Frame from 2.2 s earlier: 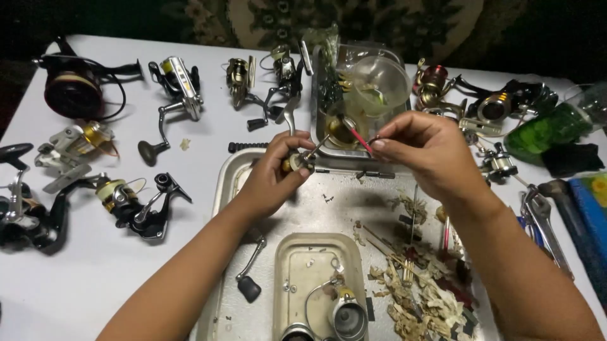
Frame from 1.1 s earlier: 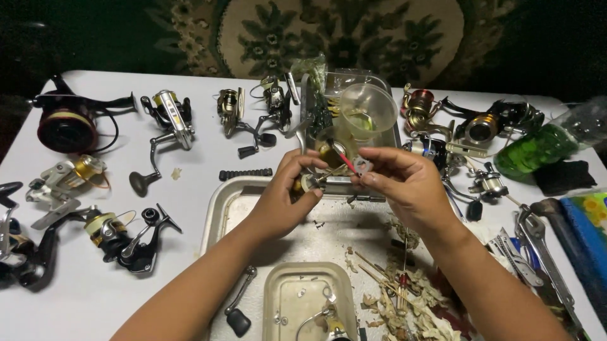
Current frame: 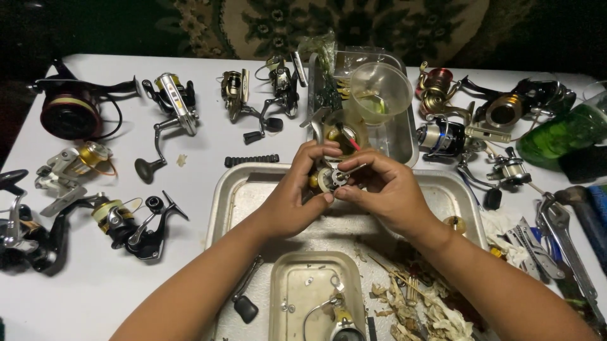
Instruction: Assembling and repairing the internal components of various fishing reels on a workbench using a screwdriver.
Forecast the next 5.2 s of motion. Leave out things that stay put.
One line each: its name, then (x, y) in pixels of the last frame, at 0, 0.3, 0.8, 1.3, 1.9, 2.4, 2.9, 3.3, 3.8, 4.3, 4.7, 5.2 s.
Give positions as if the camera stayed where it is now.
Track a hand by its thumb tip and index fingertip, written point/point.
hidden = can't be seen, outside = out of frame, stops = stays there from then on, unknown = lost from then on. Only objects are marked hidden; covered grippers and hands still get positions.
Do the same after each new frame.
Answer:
silver and gold fishing reel body: (327, 176) (326, 177) (324, 179) (324, 184) (324, 188) (325, 190) (326, 192) (326, 195) (324, 194) (308, 172) (301, 166) (311, 176)
small metal retaining plate: (340, 177) (338, 179) (336, 184) (334, 187) (334, 191) (334, 192) (333, 197) (332, 199) (332, 197) (314, 174) (306, 168) (318, 178)
left hand: (329, 196)/(340, 155) (329, 193)/(340, 156) (325, 186)/(334, 166) (339, 204)/(335, 178) (339, 208)/(333, 182) (339, 210)/(335, 185) (338, 211)/(337, 191) (339, 212)/(338, 192) (339, 212)/(336, 189) (313, 183)/(313, 166) (307, 176)/(305, 159) (317, 190)/(316, 170)
right hand: (337, 193)/(340, 167) (336, 196)/(343, 171) (342, 187)/(339, 170) (342, 195)/(341, 177) (341, 197)/(342, 181) (341, 198)/(343, 187) (341, 207)/(345, 198) (343, 207)/(346, 200) (344, 207)/(345, 192) (347, 211)/(341, 203) (330, 214)/(339, 215) (348, 173)/(347, 169)

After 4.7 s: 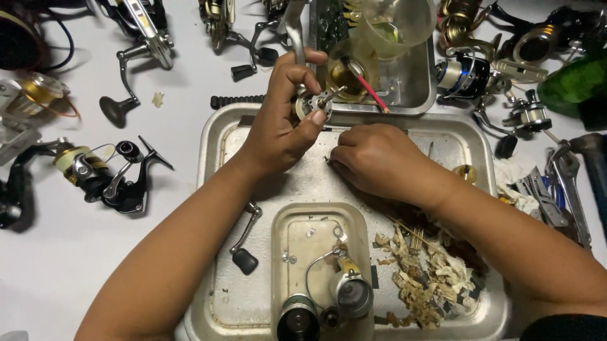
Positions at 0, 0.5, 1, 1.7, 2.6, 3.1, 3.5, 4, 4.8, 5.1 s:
silver and gold fishing reel body: (311, 102) (323, 115) (332, 122) (332, 125) (332, 124) (332, 124) (320, 110) (315, 105) stops
small metal retaining plate: (318, 104) (332, 117) (340, 126) (340, 126) (339, 126) (340, 126) (326, 112) (321, 106) stops
left hand: (319, 114)/(316, 93) (332, 132)/(328, 107) (341, 140)/(338, 116) (343, 141)/(341, 117) (342, 138)/(339, 114) (341, 138)/(338, 115) (327, 121)/(324, 103) (320, 117)/(317, 96) stops
right hand: (336, 162)/(346, 162) (367, 112)/(366, 107) (352, 119)/(353, 113) (349, 117)/(350, 110) (349, 120)/(351, 114) (354, 118)/(353, 112) (347, 129)/(352, 122) (335, 166)/(338, 162) (327, 162)/(328, 164) (350, 145)/(336, 137)

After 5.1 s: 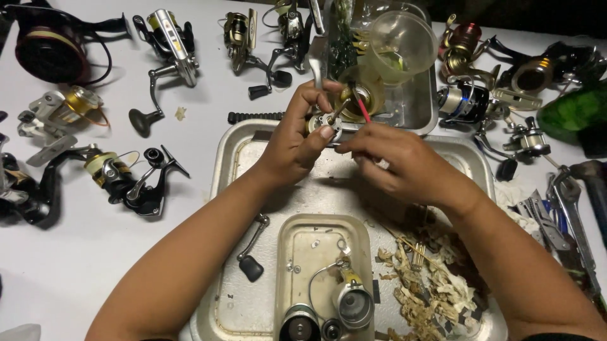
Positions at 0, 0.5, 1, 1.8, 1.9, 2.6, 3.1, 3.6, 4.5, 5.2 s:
silver and gold fishing reel body: (323, 123) (327, 123) (338, 134) (339, 135) (339, 135) (340, 136) (338, 134) (325, 119) stops
small metal retaining plate: (328, 123) (332, 123) (346, 134) (347, 136) (346, 137) (347, 136) (344, 135) (332, 117) stops
left hand: (328, 130)/(326, 113) (333, 131)/(331, 115) (349, 147)/(347, 125) (354, 149)/(350, 125) (354, 149)/(351, 126) (354, 149)/(350, 127) (350, 145)/(350, 127) (331, 125)/(330, 109) (332, 127)/(332, 109) (335, 129)/(331, 112)
right hand: (356, 160)/(343, 152) (384, 134)/(374, 130) (364, 149)/(368, 135) (365, 146)/(386, 120) (364, 145)/(385, 120) (364, 146)/(387, 113) (361, 156)/(393, 106) (334, 176)/(335, 167) (328, 176)/(333, 168) (378, 134)/(371, 145)

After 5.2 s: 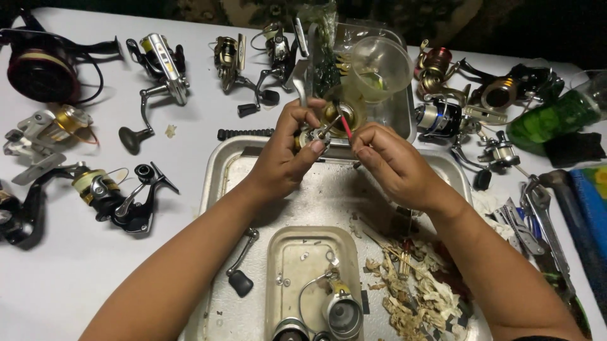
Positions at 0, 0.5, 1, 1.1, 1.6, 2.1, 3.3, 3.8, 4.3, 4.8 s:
silver and gold fishing reel body: (312, 137) (312, 138) (331, 162) (333, 165) (333, 173) (331, 175) (330, 165) (329, 161) (323, 154) (321, 150)
small metal retaining plate: (319, 135) (319, 136) (341, 163) (342, 166) hidden hidden hidden hidden hidden hidden
left hand: (320, 145)/(317, 129) (321, 144)/(317, 129) (342, 172)/(342, 157) (342, 175)/(344, 160) (346, 184)/(355, 168) (345, 186)/(354, 167) (343, 176)/(350, 158) (343, 172)/(350, 155) (340, 166)/(348, 145) (337, 158)/(343, 144)
right hand: (361, 149)/(355, 159) (361, 147)/(355, 143) (367, 149)/(366, 140) (366, 150)/(365, 141) (353, 172)/(343, 166) (352, 170)/(345, 172) (343, 163)/(345, 162) (343, 164)/(345, 161) (340, 155)/(338, 154) (333, 145)/(335, 148)

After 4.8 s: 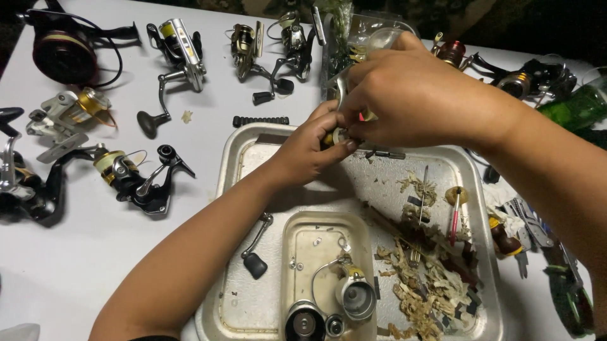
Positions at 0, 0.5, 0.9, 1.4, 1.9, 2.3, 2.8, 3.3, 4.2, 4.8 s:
silver and gold fishing reel body: (339, 135) (337, 133) (336, 131) (333, 124) (336, 129) stops
left hand: (355, 143)/(360, 130) (355, 139)/(358, 131) (353, 139)/(357, 129) (350, 132)/(358, 110) (349, 136)/(358, 125) (351, 137)/(358, 127) (348, 135)/(355, 122) (349, 135)/(355, 127) (346, 133)/(348, 122) (347, 134)/(344, 117)
right hand: (353, 130)/(354, 133) (350, 128)/(356, 130) (345, 129)/(360, 130) (336, 113)/(368, 111) (369, 123)/(369, 114) (364, 131)/(359, 118) (360, 124)/(358, 110) (361, 126)/(364, 118) (360, 125)/(358, 117) (358, 127)/(353, 119)

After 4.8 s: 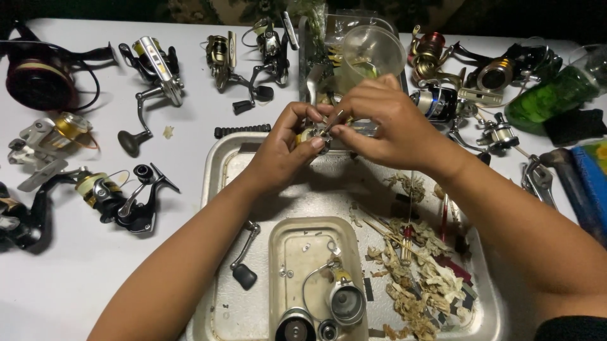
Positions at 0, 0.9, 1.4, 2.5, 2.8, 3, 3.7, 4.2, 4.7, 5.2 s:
screwdriver with clear and red handle: (408, 228) (408, 228) (408, 228) (494, 169) (592, 91) (509, 61) (425, 44) (421, 50) (394, 51) (409, 53)
left hand: (322, 140)/(319, 123) (323, 143)/(321, 125) (323, 135)/(330, 117) (317, 134)/(325, 121) (319, 134)/(327, 122) (323, 139)/(332, 127) stops
right hand: (335, 132)/(329, 124) (329, 126)/(329, 123) (387, 111)/(382, 101) (507, 173)/(524, 154) outside (540, 55)/(590, 3) (431, 45)/outside (425, 53)/outside (393, 49)/outside (444, 30)/outside

